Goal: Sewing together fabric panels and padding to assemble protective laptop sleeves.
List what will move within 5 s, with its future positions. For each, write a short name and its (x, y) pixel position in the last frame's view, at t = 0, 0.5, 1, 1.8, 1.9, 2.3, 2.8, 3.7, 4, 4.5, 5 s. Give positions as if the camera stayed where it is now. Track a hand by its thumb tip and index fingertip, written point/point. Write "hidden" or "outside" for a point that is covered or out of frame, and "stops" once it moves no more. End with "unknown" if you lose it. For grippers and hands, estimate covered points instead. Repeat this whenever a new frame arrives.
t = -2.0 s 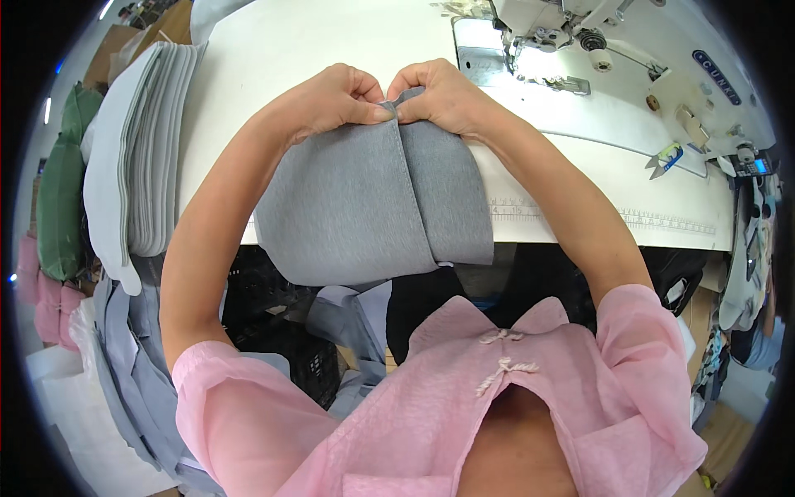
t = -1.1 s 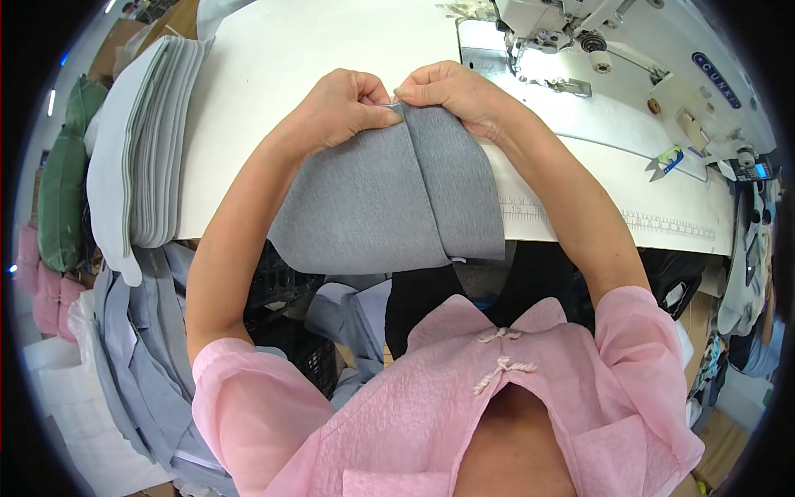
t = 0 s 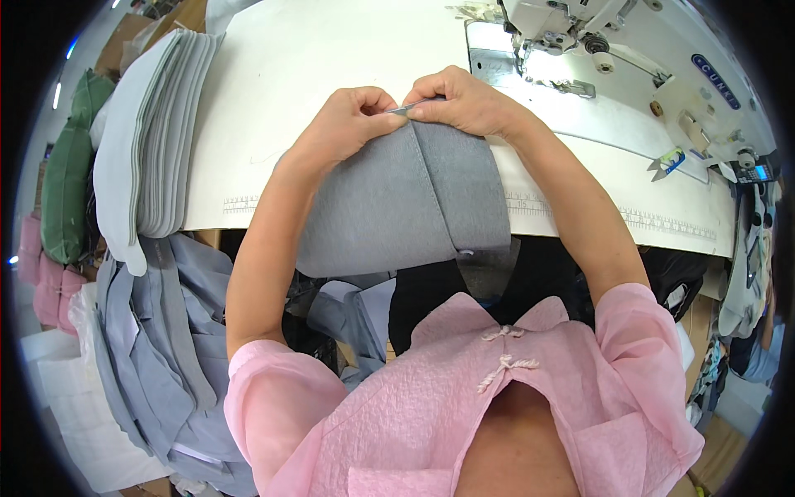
grey fabric sleeve panel with pocket slit: (400, 195) (395, 196) (327, 188) (337, 105) (354, 95) (356, 99) (356, 103) (393, 59) (384, 52) (378, 84) (372, 115)
light grey foam padding sheet: (122, 149) (122, 149) (122, 149) (122, 149) (122, 149) (122, 149) (122, 149) (122, 149) (122, 149) (122, 149) (134, 128)
left hand: (404, 120)/(394, 121) (394, 118)/(392, 116) (366, 117)/(365, 109) (451, 93)/(452, 87) (456, 96)/(459, 88) (460, 93)/(467, 83) (452, 105)/(459, 95) (493, 68)/(499, 66) (492, 64)/(500, 61) (398, 123)/(372, 113) (139, 132)/(135, 130)
right hand: (406, 116)/(403, 115) (416, 112)/(424, 112) (382, 116)/(391, 117) (500, 121)/(482, 94) (504, 121)/(490, 98) (490, 129)/(478, 108) (490, 130)/(479, 105) (527, 105)/(517, 85) (529, 104)/(525, 90) (432, 111)/(410, 85) (458, 142)/(421, 111)

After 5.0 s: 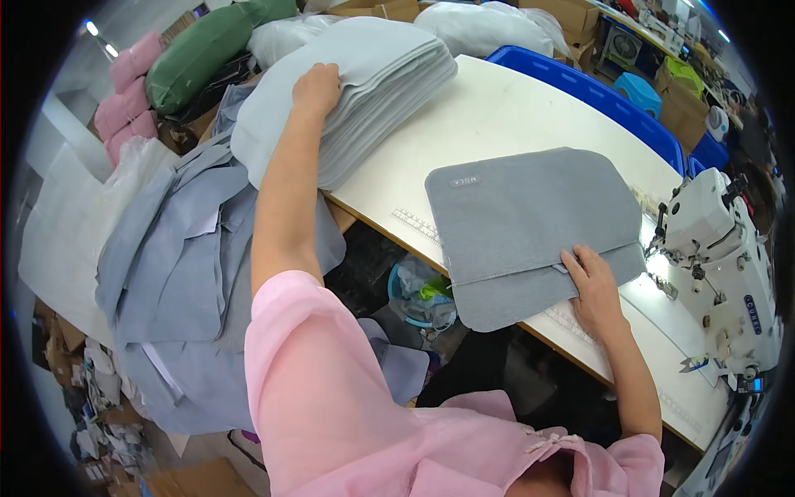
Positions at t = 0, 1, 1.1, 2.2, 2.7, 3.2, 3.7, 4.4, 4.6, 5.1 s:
grey fabric sleeve panel with pocket slit: (532, 231) (627, 176) (634, 183) (487, 251) (481, 246) (480, 245) (475, 246) (529, 288) stops
light grey foam padding sheet: (333, 72) (494, 238) (502, 239) (498, 242) (498, 242) (498, 242) (495, 245) (556, 295) stops
left hand: (336, 80)/(331, 75) (503, 257)/(518, 226) (508, 264)/(522, 232) (577, 199)/(567, 181) (550, 181)/(542, 176) (554, 180)/(545, 177) (556, 182)/(552, 176) (611, 233)/(608, 225) stops
right hand: (574, 289)/(568, 253) (638, 189)/(637, 178) (638, 183)/(638, 170) (514, 298)/(494, 285) (523, 285)/(510, 256) (516, 292)/(503, 260) (514, 300)/(502, 260) (564, 336)/(553, 308) (558, 335)/(552, 308) (558, 339)/(551, 311)

